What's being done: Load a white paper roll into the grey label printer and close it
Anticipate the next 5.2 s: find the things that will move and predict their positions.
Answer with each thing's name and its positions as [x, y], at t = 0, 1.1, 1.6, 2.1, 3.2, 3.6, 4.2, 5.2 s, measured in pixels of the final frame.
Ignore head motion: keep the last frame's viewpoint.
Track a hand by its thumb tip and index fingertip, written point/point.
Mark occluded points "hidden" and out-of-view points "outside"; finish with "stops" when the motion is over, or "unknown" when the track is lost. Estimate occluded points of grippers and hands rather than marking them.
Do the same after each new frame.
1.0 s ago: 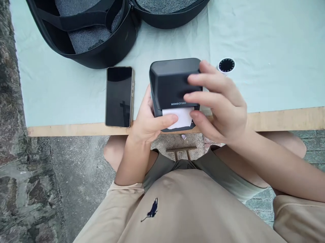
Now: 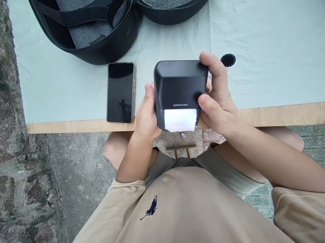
thick white paper roll: [180, 119] [180, 94] [186, 95] [297, 35] [266, 45] stops
thin white paper roll with black ribbed core: [226, 62] [226, 62] [226, 62] [226, 62] [226, 62] [224, 73] [231, 69] hidden
left hand: [144, 80]/[175, 76] [159, 83]/[176, 80] [160, 85]/[176, 84] [158, 84]/[175, 82] [159, 80]/[176, 81] [157, 83]/[174, 80] [156, 81]/[178, 80] [158, 83]/[177, 78]
right hand: [200, 100]/[199, 55] [196, 84]/[199, 80] [186, 95]/[187, 76] [302, 22]/[294, 20] [222, 88]/[224, 50] [213, 90]/[224, 65] [229, 76]/[231, 59] [219, 94]/[237, 51]

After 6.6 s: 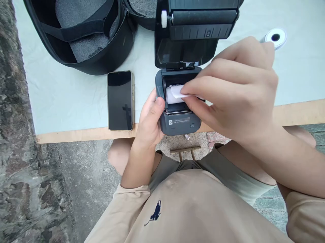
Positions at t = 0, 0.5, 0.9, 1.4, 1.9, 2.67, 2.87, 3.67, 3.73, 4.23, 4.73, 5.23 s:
grey label printer: [179, 99] [176, 97] [174, 96] [180, 98] [181, 100] [183, 104] [182, 103] [184, 101] [183, 101] [183, 101] [179, 99] [178, 97]
thin white paper roll with black ribbed core: [178, 94] [178, 100] [178, 100] [182, 102] [185, 123] [183, 129] [183, 128] [185, 99] [185, 99] [185, 101] [235, 71] [224, 81]
left hand: [159, 92]/[177, 86] [175, 113]/[169, 89] [175, 112]/[167, 87] [182, 122]/[171, 85] [181, 127]/[171, 88] [152, 94]/[176, 88] [144, 89]/[173, 86] [165, 97]/[176, 82] [165, 95]/[176, 81] [167, 96]/[178, 84] [152, 92]/[173, 87] [148, 89]/[173, 85]
right hand: [184, 92]/[190, 100] [193, 113]/[194, 99] [189, 116]/[196, 80] [189, 103]/[210, 74] [197, 98]/[193, 71] [191, 110]/[189, 70] [198, 110]/[194, 64] [233, 54]/[222, 50] [222, 64]/[223, 39] [191, 100]/[188, 93] [231, 82]/[229, 54] [208, 95]/[214, 76]

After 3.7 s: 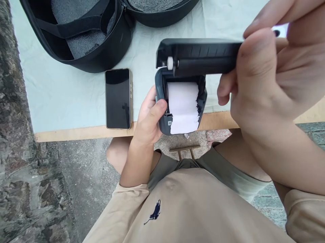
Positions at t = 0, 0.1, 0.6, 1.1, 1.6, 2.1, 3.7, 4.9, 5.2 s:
grey label printer: [181, 99] [181, 99] [181, 99] [177, 97] [176, 94] [176, 95] [176, 96] [172, 95] [173, 94]
thin white paper roll with black ribbed core: [183, 97] [182, 96] [183, 99] [233, 67] [222, 78] [217, 76] stops
left hand: [162, 94]/[174, 79] [162, 93]/[174, 78] [164, 93]/[176, 82] [149, 90]/[170, 84] [145, 87]/[171, 82] [144, 91]/[168, 83] [156, 89]/[172, 82] [172, 110]/[166, 86] [175, 117]/[166, 86]
right hand: [230, 47]/[219, 45] [219, 58]/[221, 33] [189, 98]/[186, 90] [229, 78]/[227, 49] [207, 93]/[213, 73] [250, 65]/[283, 4] unknown

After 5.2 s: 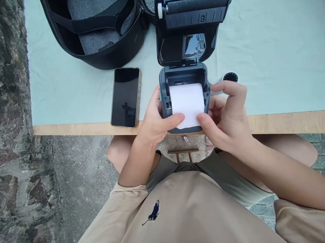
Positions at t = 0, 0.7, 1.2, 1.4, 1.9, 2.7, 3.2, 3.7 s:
grey label printer: [184, 96] [192, 93] [189, 99] [188, 99] [187, 103] [185, 100] [189, 98] [188, 101]
thick white paper roll: [187, 101] [191, 107] [190, 127] [190, 126] [185, 133] [184, 124] [187, 124] [188, 101]
left hand: [185, 118]/[177, 88] [192, 121]/[182, 87] [181, 126]/[177, 88] [174, 115]/[176, 84] [180, 115]/[182, 88] [146, 90]/[173, 83] [155, 89]/[176, 85] [159, 90]/[182, 87]
right hand: [196, 120]/[208, 93] [219, 81]/[215, 52] [214, 110]/[209, 103] [213, 110]/[208, 104] [195, 121]/[197, 80] [194, 111]/[178, 78] [203, 108]/[191, 81] [217, 82]/[212, 65]

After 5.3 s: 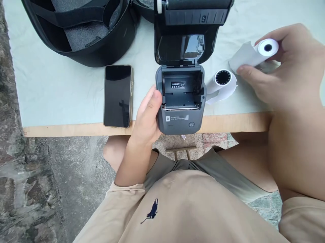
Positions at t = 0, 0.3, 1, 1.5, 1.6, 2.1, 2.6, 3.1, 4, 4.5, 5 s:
thick white paper roll: [256, 54] [263, 51] stops
thin white paper roll with black ribbed core: [221, 84] [221, 84] [214, 80] [228, 71] [228, 71] [227, 72] [205, 85] [183, 87] [182, 91] [177, 99] [180, 100]
left hand: [156, 86]/[175, 80] [153, 85]/[176, 79] [155, 84]/[176, 80] [147, 85]/[175, 78] [147, 85]/[175, 78] [147, 85]/[175, 79] [155, 85]/[176, 80] [164, 92]/[173, 74] [164, 92]/[173, 74] [167, 101]/[169, 84] [179, 120]/[168, 84]
right hand: [243, 70]/[256, 40] [254, 72]/[258, 40] [208, 90]/[208, 77] [228, 70]/[229, 51] [237, 55]/[233, 54] [216, 72]/[221, 48] [199, 105]/[215, 58] [192, 92]/[188, 95] [196, 87]/[193, 91] [185, 112]/[185, 116] [191, 101]/[194, 85]

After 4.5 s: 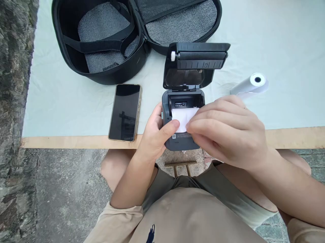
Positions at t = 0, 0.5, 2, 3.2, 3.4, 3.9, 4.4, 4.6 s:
grey label printer: [183, 117] [183, 115] [187, 118] [186, 120] [186, 119] [187, 119] [185, 120] [190, 125]
thin white paper roll with black ribbed core: [184, 117] [186, 118] [188, 119] [190, 143] [189, 141] [187, 142] [184, 132] [191, 124]
left hand: [175, 119]/[176, 103] [186, 137]/[175, 103] [192, 143]/[178, 99] [182, 117]/[183, 101] [154, 106]/[181, 101] [150, 107]/[177, 102] [157, 109]/[176, 104] [174, 117]/[186, 102]
right hand: [192, 129]/[192, 134] [197, 120]/[200, 106] [213, 91]/[216, 44] [195, 129]/[194, 91] [196, 127]/[195, 90] [191, 132]/[195, 81] [198, 120]/[207, 72] [238, 72]/[250, 57]

